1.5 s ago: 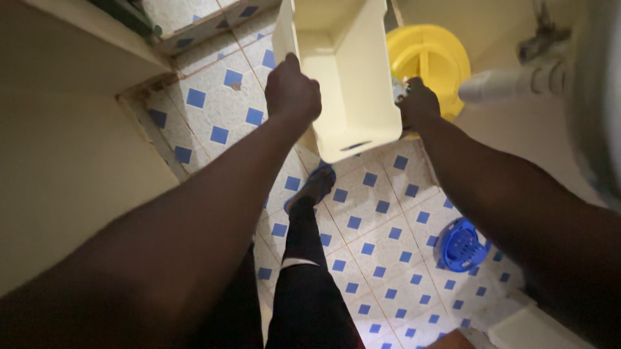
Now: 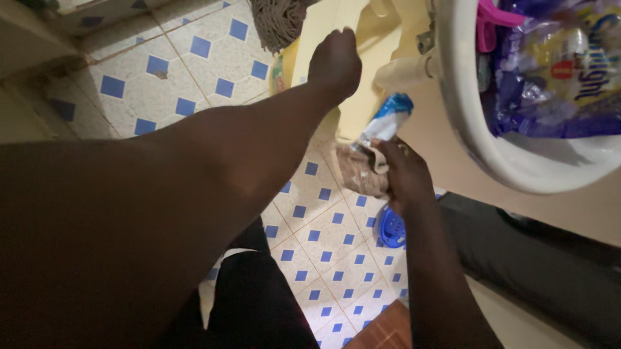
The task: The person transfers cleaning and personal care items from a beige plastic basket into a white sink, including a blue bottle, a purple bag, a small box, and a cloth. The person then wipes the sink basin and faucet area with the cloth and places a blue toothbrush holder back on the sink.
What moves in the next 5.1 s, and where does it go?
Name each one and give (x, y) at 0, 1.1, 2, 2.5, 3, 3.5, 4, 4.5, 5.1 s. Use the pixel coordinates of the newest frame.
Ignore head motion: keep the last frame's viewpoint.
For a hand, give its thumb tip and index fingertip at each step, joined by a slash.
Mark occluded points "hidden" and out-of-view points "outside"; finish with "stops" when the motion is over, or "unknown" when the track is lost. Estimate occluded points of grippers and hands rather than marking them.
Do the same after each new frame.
beige plastic basket: (357, 68) (413, 102) stops
brown cloth: (363, 170) (324, 157) (363, 184) (505, 127) stops
blue and yellow packet: (386, 121) (343, 101) (339, 104) (345, 126) (370, 137) (386, 137) (375, 125) (373, 99) (358, 83)
left hand: (346, 52)/(348, 43) (350, 85)/(346, 104) (334, 95)/(335, 85) (340, 114)/(349, 107) (366, 153)/(376, 109) (346, 173)/(345, 121) (379, 90)/(369, 98) (371, 76)/(357, 54) (322, 78)/(341, 61)
right hand: (379, 143)/(373, 138) (343, 132)/(348, 123) (402, 165)/(407, 164) (566, 181)/(562, 172) (395, 121)/(365, 118) (411, 118)/(384, 122) (391, 138)/(375, 121) (371, 117)/(399, 96) (357, 87)/(370, 84)

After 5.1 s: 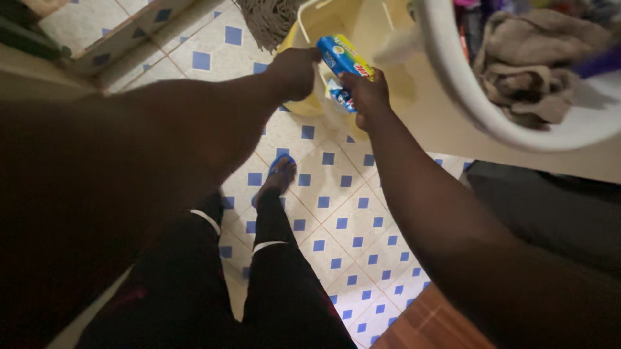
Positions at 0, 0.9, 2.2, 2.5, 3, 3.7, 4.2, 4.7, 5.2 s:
blue and yellow packet: (344, 70) (318, 50) (319, 72) stops
small pink plastic item: outside outside (458, 8) outside outside (329, 53) (340, 52) stops
small black and red box: (466, 34) (466, 34) (466, 34) (466, 34) (466, 34) (466, 34) (466, 34) (466, 34) (468, 18)
left hand: (304, 76)/(320, 54) (293, 70)/(296, 63) outside outside outside (292, 68)/(291, 71) (299, 55)/(293, 39) (304, 59)/(290, 38) (400, 3)/outside
right hand: (342, 75)/(358, 66) (313, 60)/(335, 36) outside outside (398, 16)/outside (321, 62)/(328, 76) (343, 55)/(346, 60) (313, 71)/(331, 56) outside

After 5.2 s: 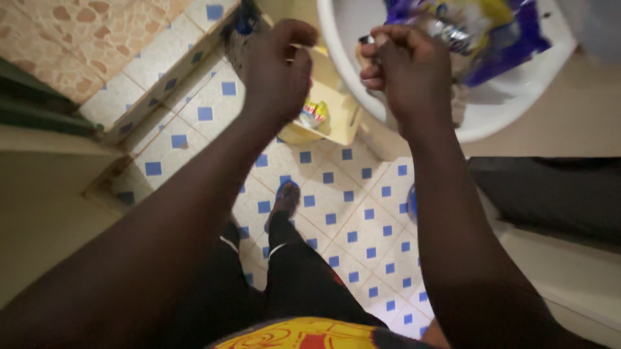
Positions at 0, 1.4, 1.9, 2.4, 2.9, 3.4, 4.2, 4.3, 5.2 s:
small black and red box: (369, 47) (376, 44) (282, 89) (284, 83) (262, 79) (264, 82) (270, 91) stops
purple detergent bag: (480, 34) (480, 34) (480, 34) (480, 34) (480, 34) (456, 25) outside outside (291, 101)
left hand: (303, 55)/(311, 38) (281, 50)/(290, 64) (245, 96)/(244, 91) (264, 91)/(255, 84) (259, 90)/(250, 82) (326, 7)/outside outside unknown
right hand: (381, 35)/(372, 31) (417, 23)/(375, 40) (281, 76)/(281, 82) (282, 80)/(279, 79) (257, 99)/(260, 91) (440, 64)/(452, 63) outside outside (319, 100)/(321, 100)

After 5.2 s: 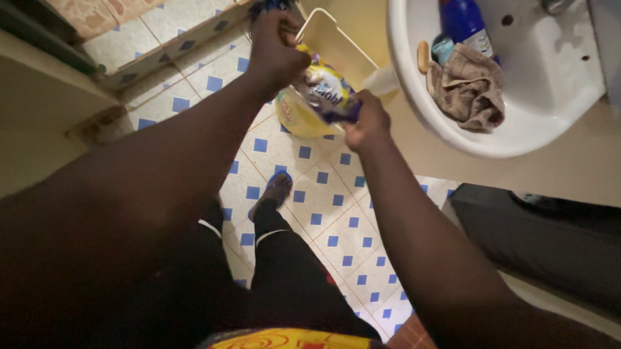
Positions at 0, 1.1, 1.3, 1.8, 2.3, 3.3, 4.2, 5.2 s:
purple detergent bag: (325, 89) (356, 83) (356, 93) stops
blue bottle with red cap: (466, 27) (466, 27) (466, 27) (466, 27) (462, 27) (415, 13) (326, 86) (317, 116)
left hand: (306, 58)/(294, 28) (320, 86)/(318, 77) (322, 69)/(319, 60) (450, 4)/outside (454, 32)/(451, 15) outside (297, 89)/(291, 81) (315, 43)/(314, 22)
right hand: (359, 94)/(359, 95) (361, 107)/(364, 109) (343, 132)/(347, 123) (534, 50)/(530, 43) (463, 57)/(479, 40) outside (330, 110)/(337, 87) (395, 104)/(391, 93)

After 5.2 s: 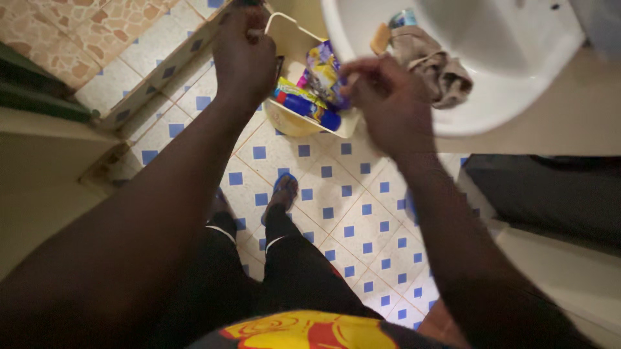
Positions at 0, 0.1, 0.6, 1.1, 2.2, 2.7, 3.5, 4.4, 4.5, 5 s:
beige plastic basket: (306, 78) (306, 78) (306, 78) (306, 78) (306, 78) (306, 78) (306, 78) (320, 78) (326, 74) (326, 74)
orange soap bar: (380, 39) (380, 39) hidden hidden (271, 72) (267, 86) (275, 59) hidden hidden hidden
small light-blue container: (403, 19) (403, 19) (404, 30) (413, 22) (292, 94) (296, 93) (296, 59) stops
left hand: (269, 38)/(263, 18) (281, 15)/outside (388, 30)/(383, 7) (390, 36)/(387, 13) (277, 74)/(269, 80) (269, 85)/(259, 90) (278, 76)/(275, 68) (289, 58)/(282, 55) (291, 53)/(281, 54) (289, 71)/(282, 66)
right hand: (355, 83)/(349, 73) (400, 48)/(395, 38) (408, 36)/(420, 25) (406, 38)/(414, 13) (292, 103)/(290, 94) (295, 98)/(306, 103) (308, 110)/(310, 102) (347, 136)/(365, 140) (351, 135)/(367, 137) (348, 135)/(357, 135)

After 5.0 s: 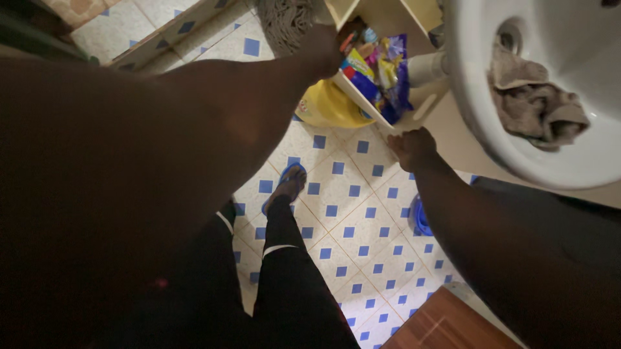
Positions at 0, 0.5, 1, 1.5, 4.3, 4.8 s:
beige plastic basket: (383, 66) (385, 71) (492, 60) stops
brown cloth: (536, 102) (536, 102) (536, 102) outside outside outside
left hand: (339, 51)/(332, 43) (354, 52)/(343, 39) outside outside outside unknown
right hand: (387, 144)/(395, 145) (387, 152)/(397, 150) outside outside outside unknown

